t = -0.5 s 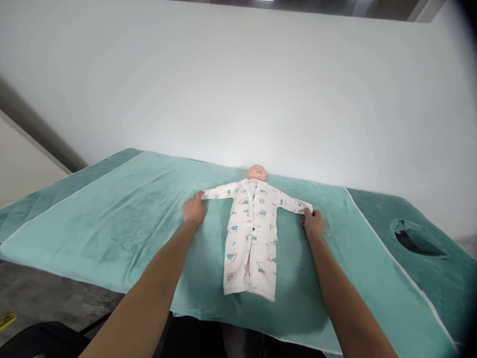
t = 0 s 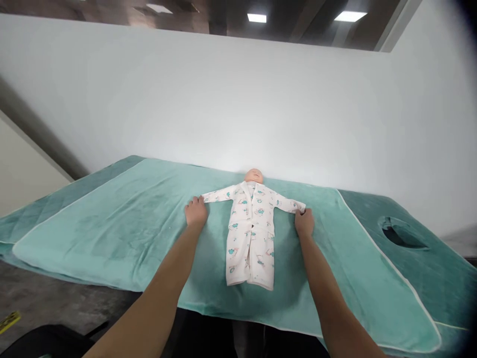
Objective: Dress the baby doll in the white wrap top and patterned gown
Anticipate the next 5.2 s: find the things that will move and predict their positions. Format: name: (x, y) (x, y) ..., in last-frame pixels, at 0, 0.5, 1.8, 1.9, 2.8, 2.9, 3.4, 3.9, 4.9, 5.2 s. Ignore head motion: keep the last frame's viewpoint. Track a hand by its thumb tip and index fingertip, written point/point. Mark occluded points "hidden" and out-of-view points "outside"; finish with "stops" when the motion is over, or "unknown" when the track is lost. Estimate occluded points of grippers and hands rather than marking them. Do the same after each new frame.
left hand: (200, 205)/(200, 198) (200, 205)/(203, 196) (198, 201)/(198, 192) (219, 195)/(219, 189) (252, 183)/(253, 185) (252, 181)/(252, 183) (253, 178)/(255, 180) (253, 180)/(255, 180) stops
right hand: (298, 210)/(301, 210) (298, 211)/(299, 205) (293, 200)/(292, 202) (273, 188)/(274, 192) (259, 178)/(259, 182) (258, 179)/(258, 182) (255, 181)/(256, 183) stops

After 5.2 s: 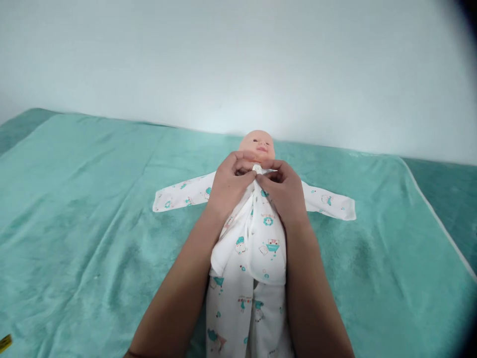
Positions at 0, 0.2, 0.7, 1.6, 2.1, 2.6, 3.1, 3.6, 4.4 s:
left hand: (257, 175)/(255, 159) (256, 175)/(255, 158) (254, 174)/(257, 160) (253, 176)/(258, 171) (250, 168)/(254, 167) (257, 207)/(262, 209) (256, 197)/(253, 201) (267, 197)/(265, 193) (263, 195)/(266, 191)
right hand: (260, 177)/(263, 167) (261, 175)/(263, 172) (264, 177)/(263, 182) (262, 177)/(260, 181) (265, 169)/(268, 174) (259, 212)/(267, 219) (259, 216)/(262, 216) (274, 197)/(272, 207) (271, 202)/(270, 204)

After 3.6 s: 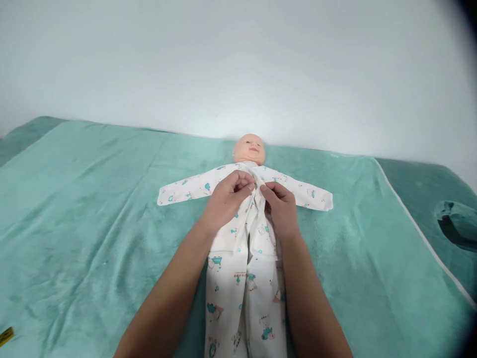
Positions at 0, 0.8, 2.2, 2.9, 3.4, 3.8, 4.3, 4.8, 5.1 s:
left hand: (256, 185)/(254, 184) (253, 185)/(255, 182) (251, 196)/(256, 187) (249, 192)/(253, 187) (250, 191)/(253, 193) (250, 193)/(253, 194) (253, 187)/(253, 190) (240, 204)/(240, 215) (248, 224)/(247, 226)
right hand: (262, 186)/(261, 196) (259, 191)/(259, 193) (253, 198)/(261, 192) (255, 195)/(260, 189) (256, 194)/(264, 193) (256, 192)/(263, 190) (252, 199)/(258, 191) (247, 229)/(256, 230) (254, 233)/(263, 240)

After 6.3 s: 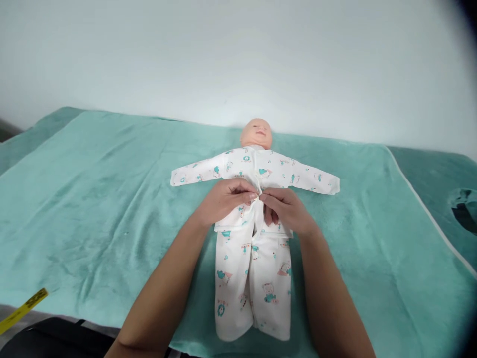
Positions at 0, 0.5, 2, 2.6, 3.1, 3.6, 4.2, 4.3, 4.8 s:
left hand: (258, 195)/(257, 198) (258, 195)/(255, 201) (251, 199)/(259, 197) (251, 198)/(256, 196) (254, 197)/(254, 199) (252, 194)/(251, 199) (238, 195)/(253, 194) (236, 193)/(249, 194) (233, 215)/(240, 210)
right hand: (260, 197)/(265, 212) (262, 200)/(261, 212) (255, 205)/(264, 202) (253, 201)/(262, 198) (255, 201)/(261, 198) (253, 198)/(259, 198) (283, 176)/(285, 179) (287, 174)/(289, 176) (274, 203)/(278, 180)

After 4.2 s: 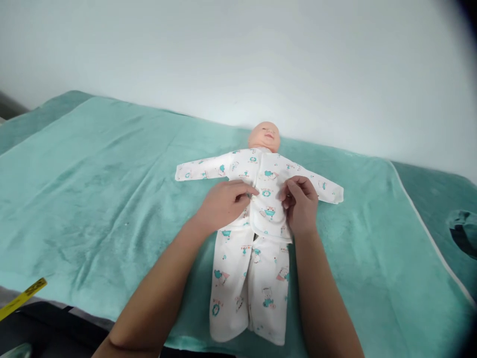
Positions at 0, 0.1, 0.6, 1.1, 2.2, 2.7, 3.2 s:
white patterned baby top: (260, 191) (259, 191) (262, 198) (262, 203) (263, 205) (263, 205) (260, 189)
white patterned baby pants: (250, 285) (250, 285) (250, 285) (250, 285) (252, 264) (248, 268) (248, 266)
left hand: (244, 196)/(258, 197) (241, 194)/(254, 196) (237, 216)/(244, 211) (217, 226)/(223, 222) (232, 329)/(241, 313) outside (179, 180)/(175, 177)
right hand: (290, 181)/(291, 184) (294, 180)/(295, 182) (278, 208)/(285, 185) (289, 247)/(284, 243) (272, 338)/(280, 350) outside unknown

